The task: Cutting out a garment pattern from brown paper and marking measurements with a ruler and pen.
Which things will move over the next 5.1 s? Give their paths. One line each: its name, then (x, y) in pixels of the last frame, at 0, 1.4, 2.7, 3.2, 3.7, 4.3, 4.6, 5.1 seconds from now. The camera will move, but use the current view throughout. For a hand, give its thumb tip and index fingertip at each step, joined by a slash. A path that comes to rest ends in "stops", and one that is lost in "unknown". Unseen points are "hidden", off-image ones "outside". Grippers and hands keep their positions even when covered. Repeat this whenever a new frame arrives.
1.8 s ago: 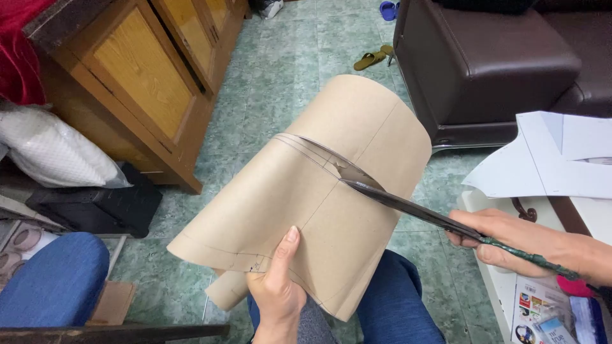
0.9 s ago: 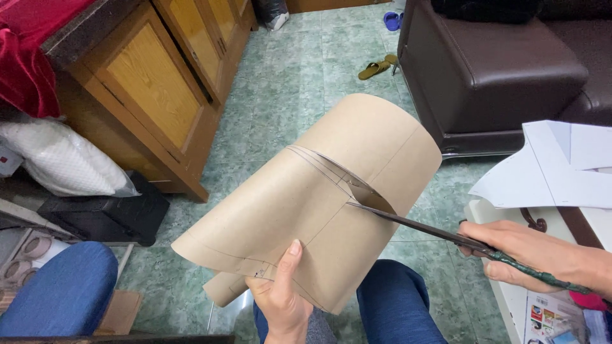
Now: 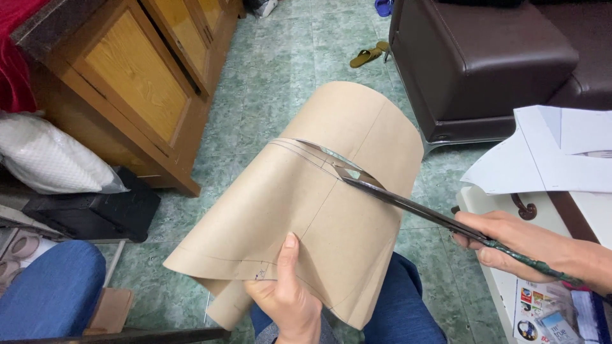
brown paper pattern piece: (314, 203) (324, 193) (336, 188) (335, 190) (341, 189) (346, 193) stops
large green-handled tailor's scissors: (457, 227) (454, 216) (467, 202) (471, 202) (479, 205) (481, 210) stops
left hand: (288, 241)/(258, 223) (304, 235)/(279, 213) (323, 228)/(288, 205) (322, 230)/(284, 208) (323, 233)/(278, 210) (328, 236)/(288, 218) (330, 235)/(293, 220) (332, 235)/(301, 223)
right hand: (479, 254)/(467, 254) (461, 252)/(474, 227) (471, 238)/(487, 208) (479, 238)/(493, 204) (485, 243)/(502, 210) (490, 237)/(506, 221) (488, 237)/(510, 224) (485, 238)/(510, 230)

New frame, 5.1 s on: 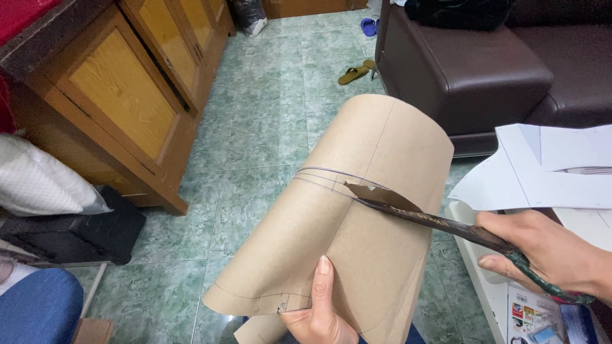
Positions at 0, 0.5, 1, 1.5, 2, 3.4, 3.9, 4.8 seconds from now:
left hand: (325, 262)/(293, 249) (324, 258)/(290, 241) (324, 257)/(288, 241) (334, 259)/(297, 241) (332, 257)/(298, 244) (335, 256)/(305, 243) (334, 256)/(307, 241) (320, 262)/(286, 238)
right hand: (478, 261)/(501, 252) (475, 260)/(499, 254) (478, 264)/(501, 256) (479, 264)/(497, 256) (478, 262)/(491, 264) (473, 261)/(491, 265) (488, 266)/(497, 269) (476, 265)/(483, 270)

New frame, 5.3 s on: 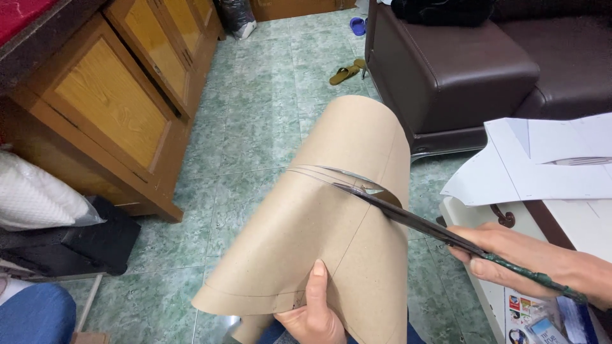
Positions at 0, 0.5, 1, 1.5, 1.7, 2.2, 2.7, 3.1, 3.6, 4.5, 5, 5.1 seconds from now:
left hand: (317, 266)/(280, 251) (316, 267)/(275, 254) (317, 267)/(275, 255) (318, 268)/(274, 256) (317, 267)/(273, 255) (320, 270)/(272, 257) (322, 270)/(276, 259) (322, 269)/(277, 257) (329, 275)/(282, 265) (280, 273)/(256, 257) (304, 270)/(273, 258) (305, 270)/(271, 256)
right hand: (465, 265)/(467, 271) (474, 266)/(472, 273) (467, 263)/(471, 272) (462, 263)/(468, 269) (460, 261)/(467, 269) (456, 261)/(452, 268) (452, 261)/(461, 266) (455, 260)/(469, 263) (456, 262)/(460, 272) (460, 264)/(460, 270) stops

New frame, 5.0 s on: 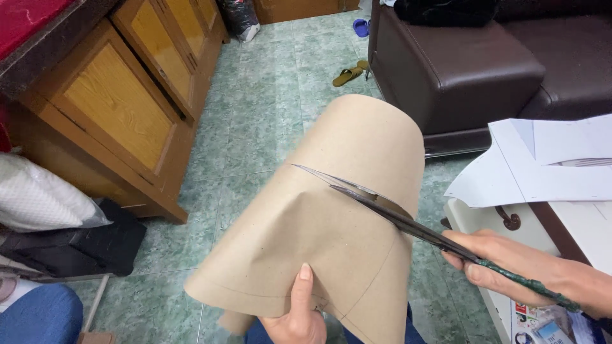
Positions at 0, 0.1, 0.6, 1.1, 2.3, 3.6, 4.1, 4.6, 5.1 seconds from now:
brown paper pattern piece: (325, 218) (323, 221) (321, 217) (325, 219) (281, 213) (307, 276) (329, 281) (311, 262) (311, 259)
large green-handled tailor's scissors: (453, 247) (453, 247) (455, 250) (460, 250) (487, 240) (374, 254) (381, 255) (458, 284) (477, 291)
left hand: (307, 271)/(276, 259) (308, 271)/(274, 257) (301, 268)/(280, 256) (306, 269)/(280, 262) (272, 272)/(244, 260) (287, 314)/(278, 291) (304, 312)/(286, 296) (259, 306)/(235, 289) (262, 304)/(233, 285)
right hand: (465, 268)/(463, 274) (466, 266)/(465, 274) (466, 270)/(465, 279) (469, 270)/(465, 278) (494, 263)/(509, 271) (375, 281)/(394, 275) (378, 278)/(396, 275) (464, 311)/(474, 303) (486, 316)/(502, 310)

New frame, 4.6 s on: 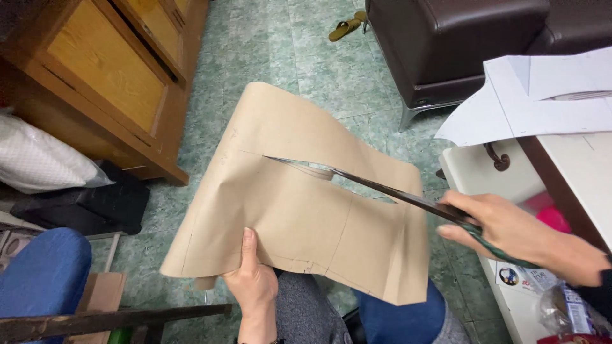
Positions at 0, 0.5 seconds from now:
large green-handled tailor's scissors: (435, 209) (455, 218)
right hand: (438, 232)/(449, 226) (461, 238)/(477, 234)

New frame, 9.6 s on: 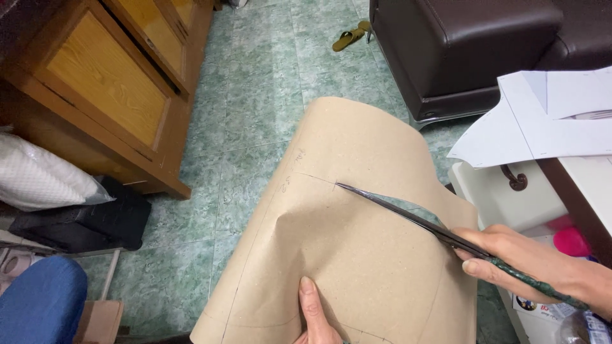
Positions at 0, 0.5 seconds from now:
large green-handled tailor's scissors: (459, 243) (580, 277)
right hand: (462, 263)/(474, 268) (584, 298)/(584, 294)

